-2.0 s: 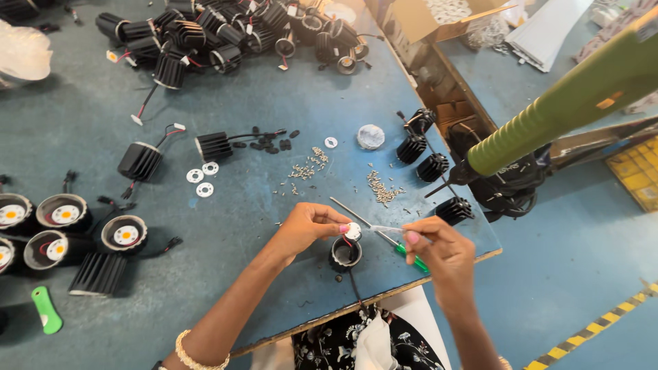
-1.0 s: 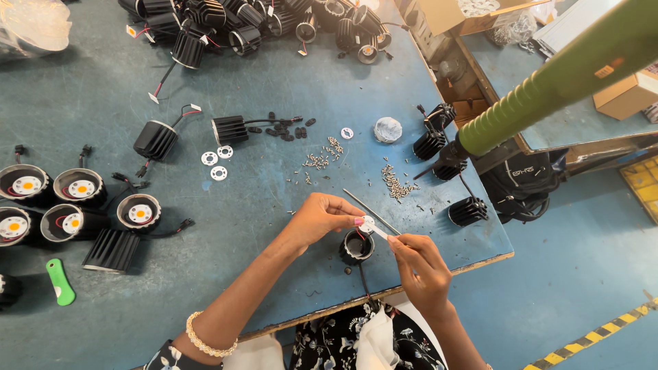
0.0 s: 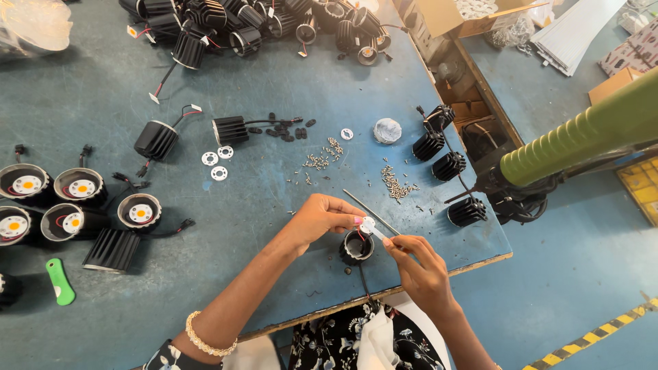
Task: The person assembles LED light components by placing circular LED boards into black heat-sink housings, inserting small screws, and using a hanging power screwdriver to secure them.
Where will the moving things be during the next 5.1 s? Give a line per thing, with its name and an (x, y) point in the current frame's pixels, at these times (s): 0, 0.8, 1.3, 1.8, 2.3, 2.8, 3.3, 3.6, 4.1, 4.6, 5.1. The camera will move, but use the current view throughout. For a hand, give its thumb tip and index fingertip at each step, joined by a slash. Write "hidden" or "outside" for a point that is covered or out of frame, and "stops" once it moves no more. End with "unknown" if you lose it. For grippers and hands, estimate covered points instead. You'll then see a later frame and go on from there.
right hand: (394, 251)/(388, 240) (404, 241)/(399, 234) (405, 240)/(403, 232) (400, 249)/(396, 242) (405, 246)/(401, 239) (402, 251)/(401, 245) (394, 259)/(393, 254) (398, 253)/(398, 247) (398, 246)/(398, 239) (399, 250)/(399, 243) (402, 260)/(400, 250)

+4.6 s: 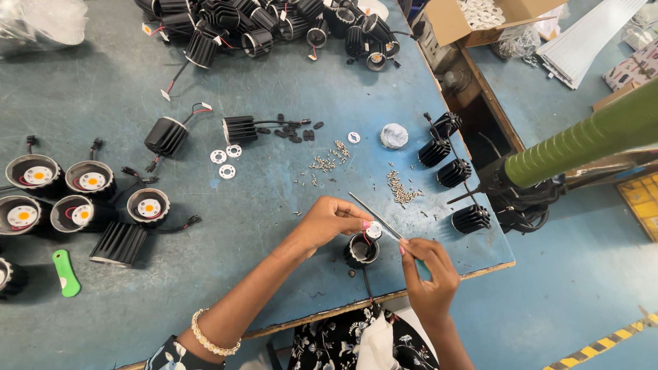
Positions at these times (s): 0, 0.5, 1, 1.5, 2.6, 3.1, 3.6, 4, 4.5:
white round LED board: (374, 230) (374, 229) (376, 228) (375, 227) (380, 246) (380, 253) (381, 255) (379, 249) (378, 250)
thin whitish paste applicator stick: (393, 235) (391, 243) (420, 195) (410, 144) (429, 158) stops
left hand: (367, 223)/(370, 221) (367, 223)/(370, 221) (369, 222)/(371, 219) (369, 220)/(372, 217) (371, 256)/(375, 240) (373, 264)/(374, 256) (377, 264)/(374, 257) (378, 257)/(372, 251) (375, 252)/(368, 252)
right hand: (405, 249)/(405, 243) (407, 259)/(406, 249) (429, 194)/(425, 186) (418, 155)/(419, 142) (392, 247)/(387, 240) (391, 251)/(387, 245) (389, 256)/(387, 249) (385, 246)/(383, 245) (383, 245)/(381, 248)

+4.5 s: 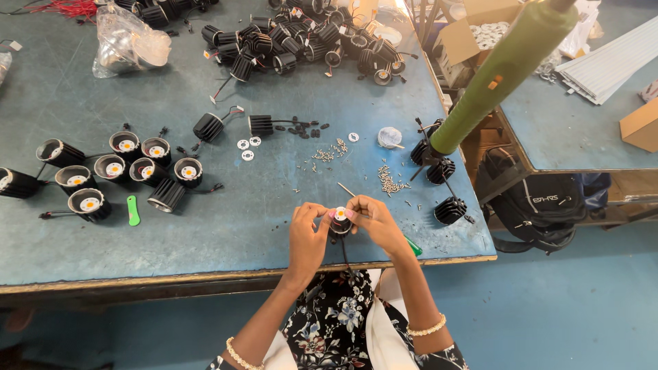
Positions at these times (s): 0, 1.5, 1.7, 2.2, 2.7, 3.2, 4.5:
white round LED board: (340, 214) (341, 222) (339, 222) (351, 250) (348, 242) (337, 228) (330, 224)
black heat-sink housing: (340, 224) (342, 224) (339, 223) (351, 253) (350, 246) (343, 235) (336, 231)
left hand: (334, 212)/(331, 214) (345, 242)/(341, 223) (345, 241)/(339, 222) (360, 276)/(346, 254) (354, 269)/(341, 251) (341, 254)/(333, 239) (331, 249)/(328, 234)
right hand: (346, 211)/(347, 215) (355, 219)/(362, 226) (353, 248)/(351, 244) (364, 273)/(371, 273) (366, 274)/(361, 272) (362, 264)/(361, 269) (353, 257)/(336, 263)

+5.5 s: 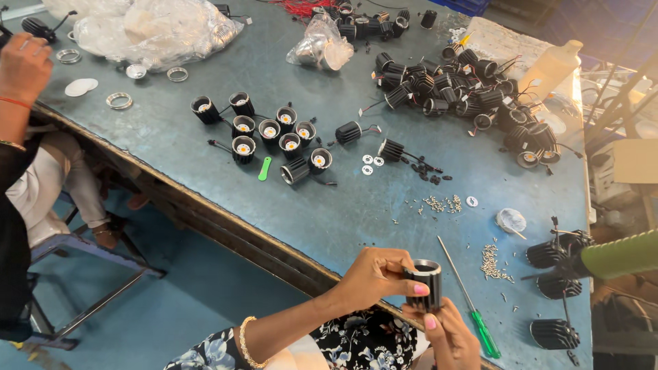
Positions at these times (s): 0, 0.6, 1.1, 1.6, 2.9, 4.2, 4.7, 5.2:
white round LED board: hidden hidden hidden (425, 295) (445, 320) (435, 287) stops
black heat-sink housing: (423, 285) (407, 268) (406, 270) (421, 300) (444, 330) (442, 295) stops
left hand: (421, 287)/(408, 285) (415, 267)/(404, 265) (410, 263)/(399, 265) (430, 334)/(419, 301) (441, 357)/(438, 326) (414, 296)/(431, 281) (419, 294)/(433, 281) (409, 296)/(436, 281)
right hand: (430, 315)/(414, 309) (417, 289)/(402, 306) (411, 297)/(394, 306) (411, 330)/(410, 313) (436, 352)/(451, 321) (425, 306)/(443, 283) stops

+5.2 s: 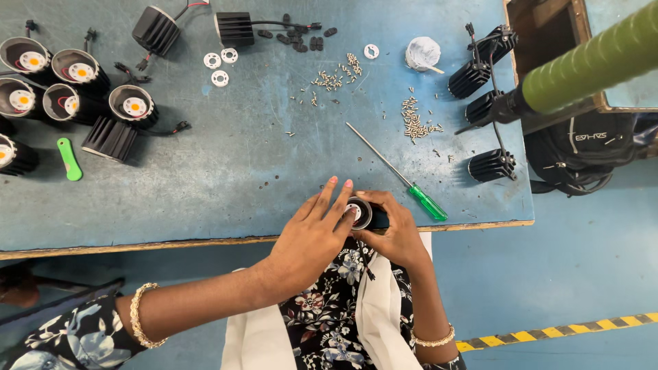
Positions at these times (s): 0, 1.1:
right hand: (351, 233)/(362, 196) (395, 123)/(399, 118)

